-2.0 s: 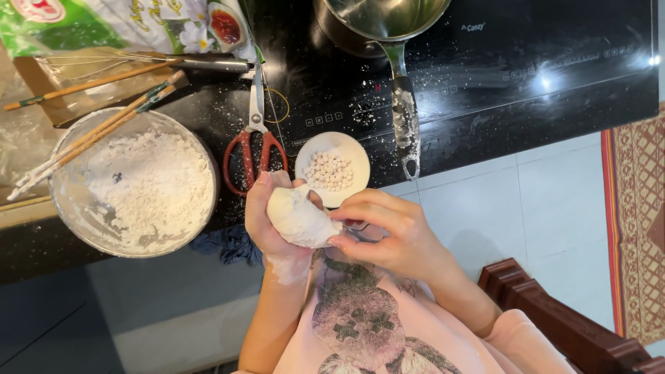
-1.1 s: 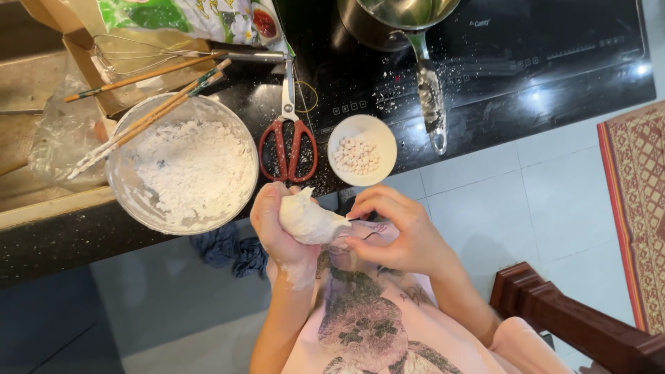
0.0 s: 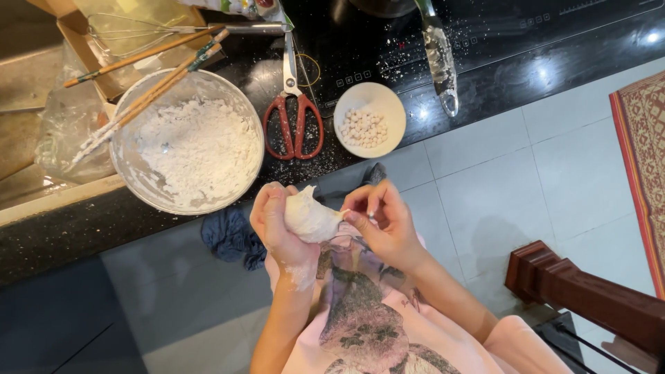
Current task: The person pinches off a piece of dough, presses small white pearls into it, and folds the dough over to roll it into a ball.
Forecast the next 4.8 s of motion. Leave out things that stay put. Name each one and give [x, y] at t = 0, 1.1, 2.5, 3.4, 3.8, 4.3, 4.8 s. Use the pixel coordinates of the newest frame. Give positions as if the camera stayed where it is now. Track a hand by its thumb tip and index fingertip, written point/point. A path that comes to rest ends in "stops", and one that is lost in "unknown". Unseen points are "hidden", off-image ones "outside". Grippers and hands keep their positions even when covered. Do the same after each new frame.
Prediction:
large lump of white dough: [310, 217] [339, 168] [294, 209] [340, 167] [343, 168] [331, 181] [317, 190]
left hand: [277, 191]/[284, 205] [282, 166]/[315, 157] [252, 194]/[273, 196] [300, 154]/[318, 158] [302, 157]/[320, 160] [289, 168]/[307, 171] [281, 175]/[296, 182]
right hand: [350, 214]/[360, 209] [433, 125]/[435, 102] [400, 146]/[407, 113] [408, 105]/[393, 88] [386, 103]/[374, 83] [372, 127]/[358, 113] [347, 196]/[350, 186]

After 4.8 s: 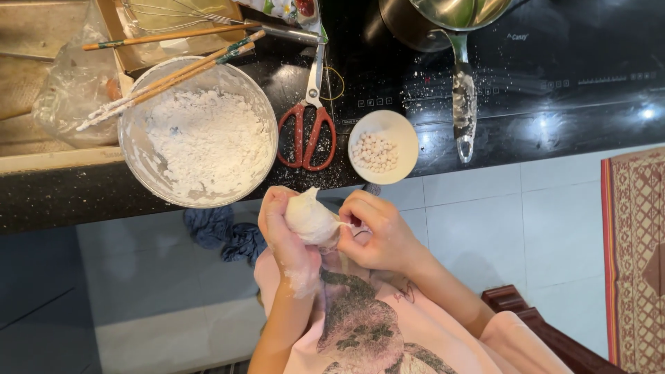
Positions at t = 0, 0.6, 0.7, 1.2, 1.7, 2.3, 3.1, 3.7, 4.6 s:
large lump of white dough: [312, 218] [277, 220] [280, 217] [309, 197] [329, 190] [376, 194] [340, 175] [388, 120] [368, 199]
small piece of white dough: hidden [378, 206] [358, 228] [347, 237] [336, 245] hidden hidden hidden hidden
left hand: [279, 196]/[292, 206] [237, 198]/[257, 204] [235, 197]/[258, 200] [246, 200]/[292, 171] [271, 187]/[317, 161] [301, 230]/[306, 201] [337, 248]/[307, 187] [393, 170]/[363, 128] [363, 161]/[361, 175]
right hand: [340, 231]/[345, 222] [377, 214]/[382, 196] [366, 229]/[373, 190] [335, 268]/[327, 245] [368, 278]/[373, 256] [325, 287]/[306, 238] [438, 172]/[413, 140] [512, 142]/[456, 84] [389, 199]/[392, 167]

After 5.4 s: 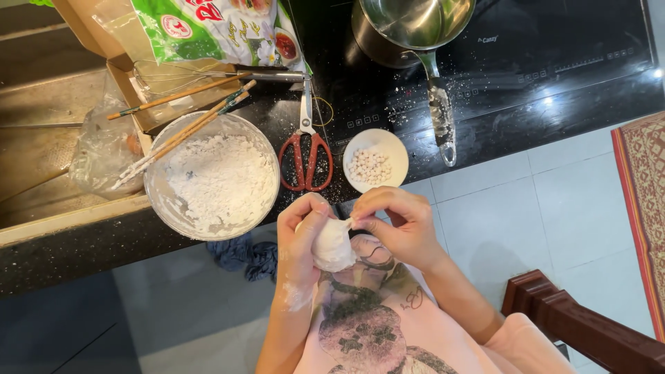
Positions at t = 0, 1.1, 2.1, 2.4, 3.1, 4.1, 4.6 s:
large lump of white dough: [332, 244] [354, 210] [352, 206] [352, 204] [360, 198] [374, 205] [376, 209]
left hand: [325, 209]/[326, 218] [339, 174]/[346, 184] [336, 171]/[343, 183] [336, 170]/[344, 182] [346, 165]/[352, 175] [361, 168]/[370, 176] [366, 177]/[367, 190]
right hand: [358, 223]/[360, 215] [426, 155]/[419, 156] [408, 150]/[410, 126] [408, 145]/[404, 124] [385, 163]/[386, 142] [387, 182]/[389, 185] [392, 185]/[391, 164]

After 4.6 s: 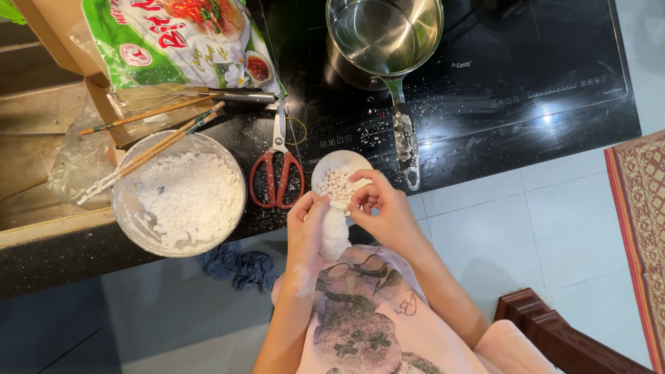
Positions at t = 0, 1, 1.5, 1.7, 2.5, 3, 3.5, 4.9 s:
large lump of white dough: [334, 233] [330, 195] [374, 210] [386, 216] [313, 179] [310, 162] [319, 138] [327, 186]
left hand: [324, 200]/[325, 213] [285, 195]/[319, 178] [334, 221]/[346, 197] [313, 232]/[327, 208] [288, 197]/[304, 178] [298, 204]/[283, 161] [308, 146]/[300, 136] [305, 186]/[306, 152]
right hand: [349, 210]/[349, 188] [331, 244]/[334, 225] [322, 221]/[316, 216] [314, 230]/[320, 195] [345, 263]/[344, 177] [420, 206]/[366, 135] [402, 192]/[388, 124] [341, 189]/[354, 206]

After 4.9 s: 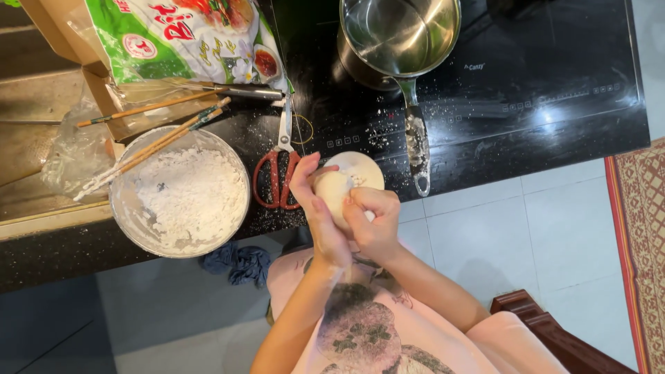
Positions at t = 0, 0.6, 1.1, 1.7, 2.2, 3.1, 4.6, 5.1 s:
large lump of white dough: [336, 196] [344, 217] [346, 226] [344, 221] [354, 209] [345, 221] [403, 189] [423, 192]
left hand: [314, 198]/[315, 161] [307, 175]/[319, 195] [335, 199]/[327, 210] [299, 205]/[263, 162] [368, 200]/[356, 159] [301, 192]/[330, 198] [390, 207]/[386, 197] [398, 227]/[394, 211]
right hand: [349, 199]/[362, 217] [349, 174]/[353, 192] [349, 181]/[353, 137] [366, 175]/[336, 202] [385, 171]/[342, 174] [384, 199]/[369, 210] [438, 164]/[422, 184] [461, 169]/[437, 185]

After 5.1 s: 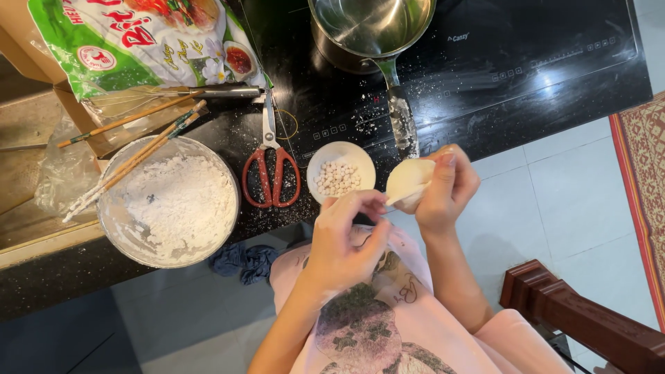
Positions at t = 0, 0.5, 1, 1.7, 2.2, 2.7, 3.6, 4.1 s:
large lump of white dough: [409, 183] [397, 195] [401, 198] [435, 190] [457, 194] [444, 199] [365, 203] [357, 196]
left hand: [386, 222]/[380, 206] [373, 213]/[362, 202] [373, 215]/[373, 194] [324, 187]/[332, 184] [361, 177]/[359, 176] [364, 183]/[369, 160] [359, 221]/[344, 219] [327, 210]/[320, 209]
right hand: [447, 154]/[425, 173] [426, 167]/[413, 180] [423, 171]/[415, 182] [467, 162]/[451, 173] [490, 168]/[475, 180] [474, 172]/[459, 184] [381, 170]/[379, 186] [368, 165]/[368, 174]

